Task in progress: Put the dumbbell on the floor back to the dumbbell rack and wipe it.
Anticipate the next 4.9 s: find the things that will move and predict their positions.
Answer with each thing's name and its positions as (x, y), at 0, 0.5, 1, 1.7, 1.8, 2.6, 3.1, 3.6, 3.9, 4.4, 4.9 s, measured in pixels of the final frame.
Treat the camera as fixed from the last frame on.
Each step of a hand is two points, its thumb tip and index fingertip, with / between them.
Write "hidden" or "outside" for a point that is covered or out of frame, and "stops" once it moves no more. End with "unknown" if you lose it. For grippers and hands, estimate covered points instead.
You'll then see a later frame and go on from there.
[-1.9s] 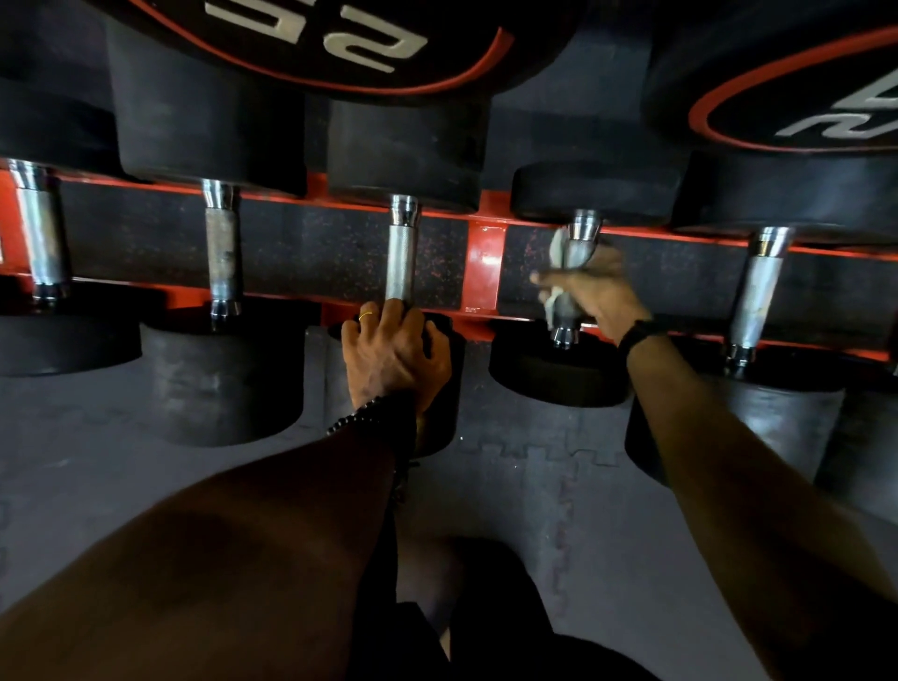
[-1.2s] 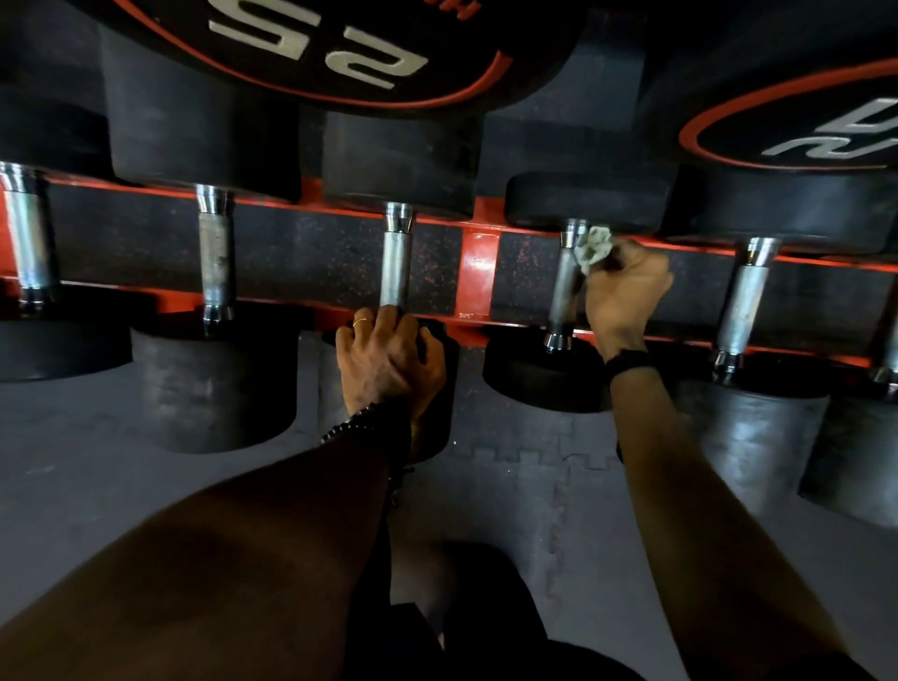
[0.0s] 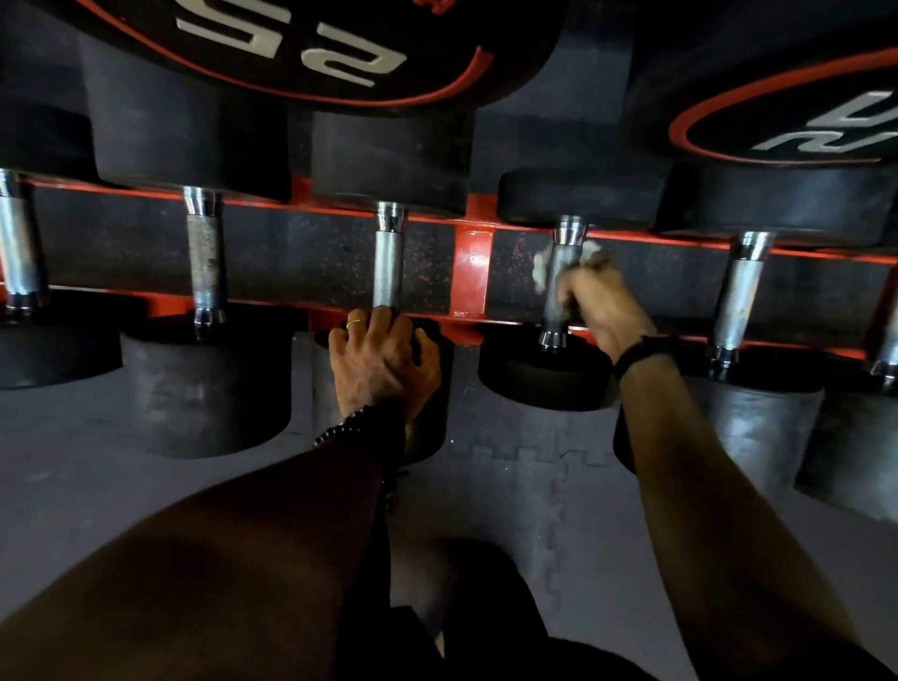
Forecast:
crumpled white wipe: (550, 264) (583, 240) (542, 245) (546, 252) (549, 256) (571, 237) (584, 232) (549, 265) (543, 272) (696, 337) (714, 358)
right hand: (558, 298)/(542, 271) (543, 280)/(545, 255) (530, 260)/(549, 251) (536, 227)/(559, 251) (549, 225)/(568, 255) (611, 247)/(603, 243) (495, 249)/(542, 243) (523, 238)/(541, 237) (532, 234)/(542, 246) (729, 320)/(723, 331) (744, 356)/(747, 353)

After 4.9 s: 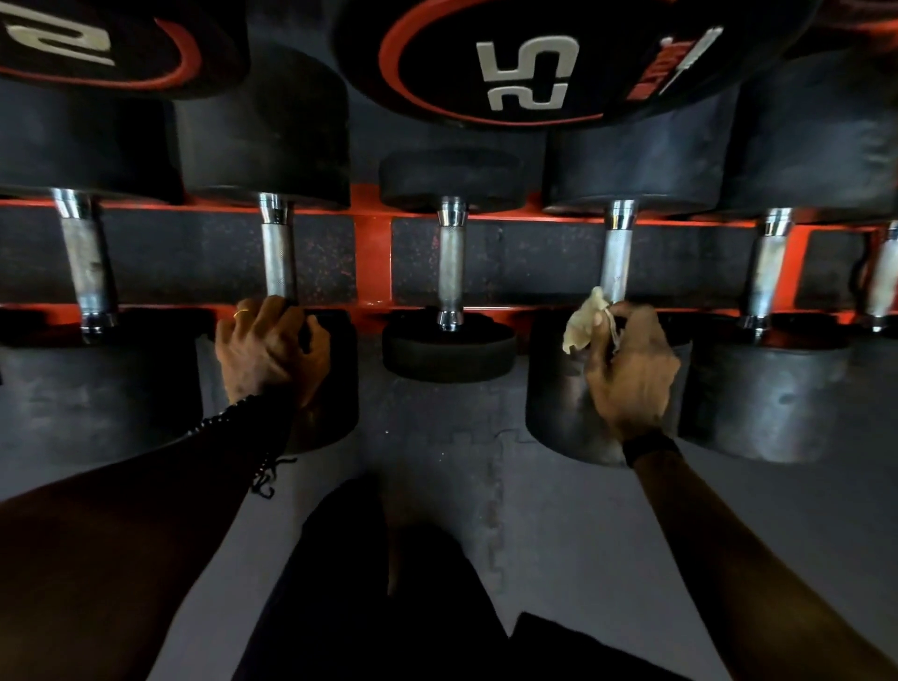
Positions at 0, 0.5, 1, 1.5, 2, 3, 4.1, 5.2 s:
crumpled white wipe: (585, 322) (592, 314) (591, 313) (606, 326) (608, 320) (599, 308) (593, 311) (616, 316)
left hand: (304, 317)/(291, 339) (303, 318)/(291, 341) (309, 315)/(293, 336) (457, 312)/(432, 327) (491, 326)/(470, 340) (484, 320)/(469, 335) stops
right hand: (607, 316)/(614, 315) (606, 313)/(615, 302) (604, 320)/(610, 311) (602, 339)/(611, 312) (609, 347)/(618, 301) (631, 214)/(587, 270) (555, 284)/(579, 284) (604, 284)/(619, 280)

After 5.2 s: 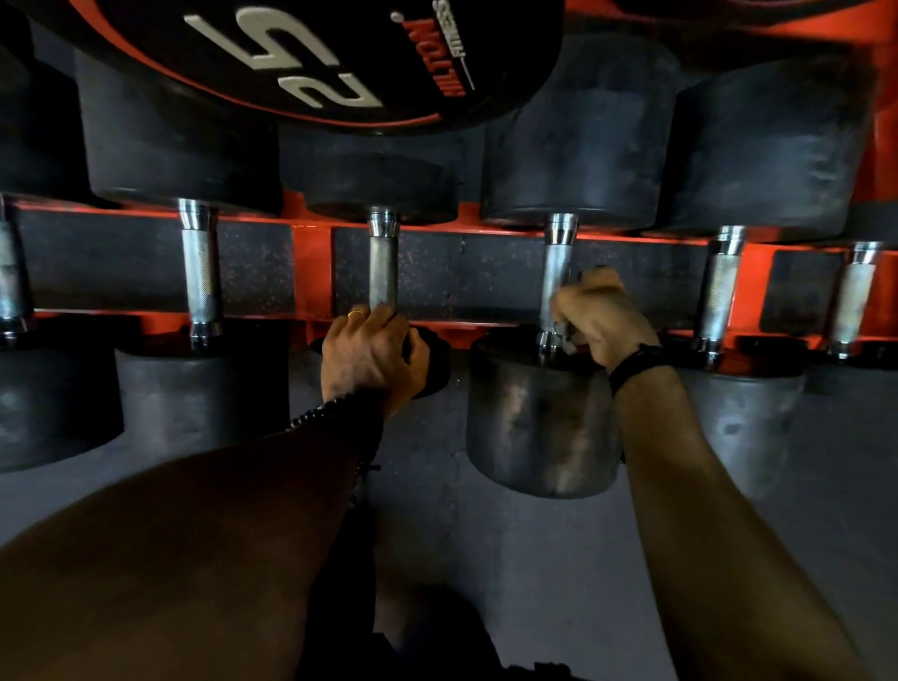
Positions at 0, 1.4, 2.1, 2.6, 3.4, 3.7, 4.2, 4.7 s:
crumpled white wipe: (557, 334) (559, 271) (579, 252) (580, 239) (533, 305) (531, 298) (541, 294) (564, 297)
right hand: (545, 300)/(561, 297) (549, 279)/(563, 285) (582, 272)/(586, 258) (575, 268)/(577, 271) (567, 314)/(544, 306) (527, 288)/(519, 284) (533, 307)/(553, 287) (564, 305)/(565, 309)

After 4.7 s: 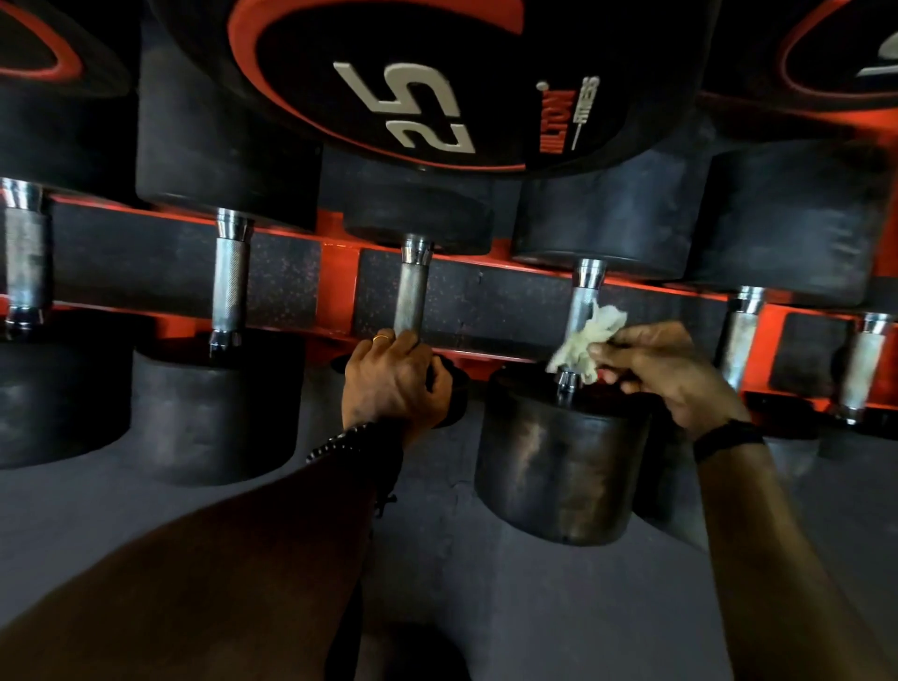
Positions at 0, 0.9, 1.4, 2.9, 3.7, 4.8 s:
crumpled white wipe: (588, 340) (553, 311) (584, 335) (619, 331) (596, 350) (569, 318)
right hand: (587, 348)/(588, 352) (580, 307)/(570, 313) (588, 339)/(585, 346) (606, 340)/(614, 338) (586, 349)/(599, 344) (579, 325)/(578, 320)

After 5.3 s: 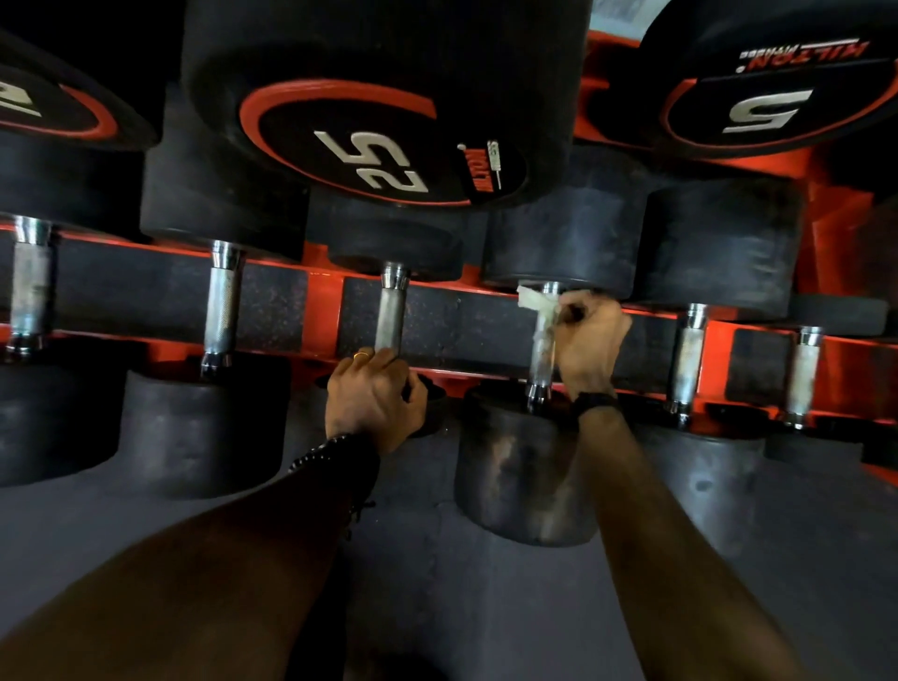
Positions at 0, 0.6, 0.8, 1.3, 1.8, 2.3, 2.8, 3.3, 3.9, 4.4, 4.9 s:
crumpled white wipe: (539, 305) (562, 350) (556, 343) (530, 308) (574, 301) (516, 310) (533, 307) (528, 302) (533, 302) (571, 302) (716, 437)
left hand: (409, 379)/(397, 397) (410, 377)/(396, 396) (410, 378)/(395, 396) (410, 376)/(396, 395) (408, 379)/(396, 394) (408, 379)/(395, 395) (410, 379)/(395, 396) (410, 375)/(395, 394) (409, 377)/(396, 393) (405, 381)/(391, 398) (549, 413)/(523, 399)
right hand: (562, 329)/(554, 321) (561, 343)/(554, 341) (547, 362)/(539, 360) (558, 324)/(530, 317) (540, 321)/(543, 315) (501, 303)/(509, 303) (504, 305)/(524, 306) (549, 294)/(550, 330) (523, 311)/(540, 305) (563, 310)/(561, 331) (703, 429)/(720, 436)

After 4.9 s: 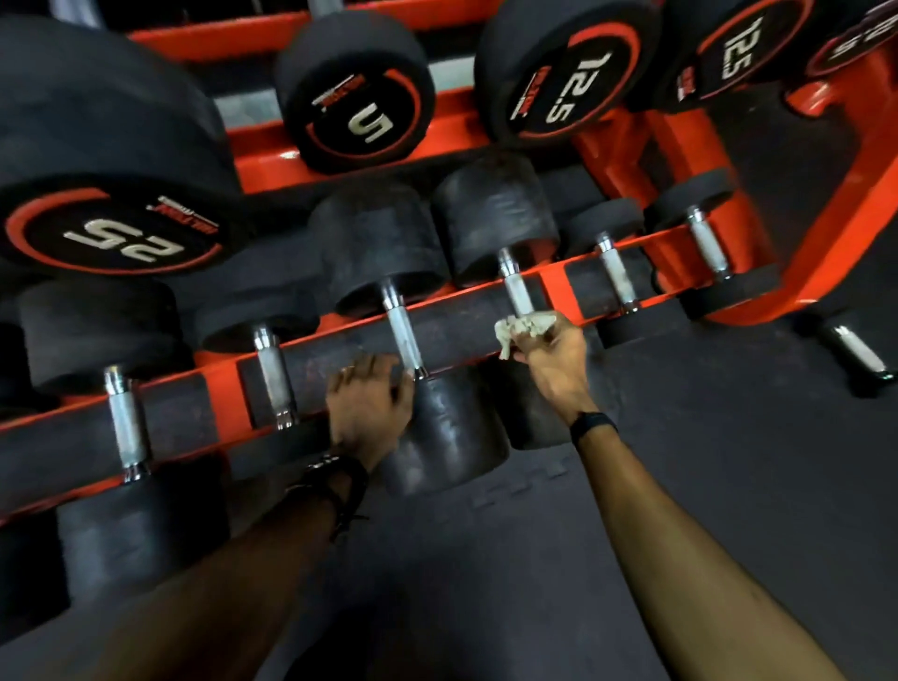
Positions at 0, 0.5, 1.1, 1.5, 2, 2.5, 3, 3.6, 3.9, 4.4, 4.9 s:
crumpled white wipe: (521, 331) (543, 298) (534, 308) (529, 313) (528, 312) (519, 308) (530, 301) (529, 308) (512, 322) (515, 322) (506, 318)
left hand: (405, 376)/(391, 379) (463, 365)/(439, 380) (461, 360)/(443, 383) (464, 361)/(444, 386) (461, 364)/(440, 386) stops
right hand: (513, 332)/(520, 329) (539, 308)/(539, 298) (542, 315)/(541, 298) (536, 319)/(535, 302) (535, 323)/(533, 303) (527, 319)/(537, 312) (533, 307)/(537, 307) (533, 314)/(527, 305) (525, 321)/(528, 318) stops

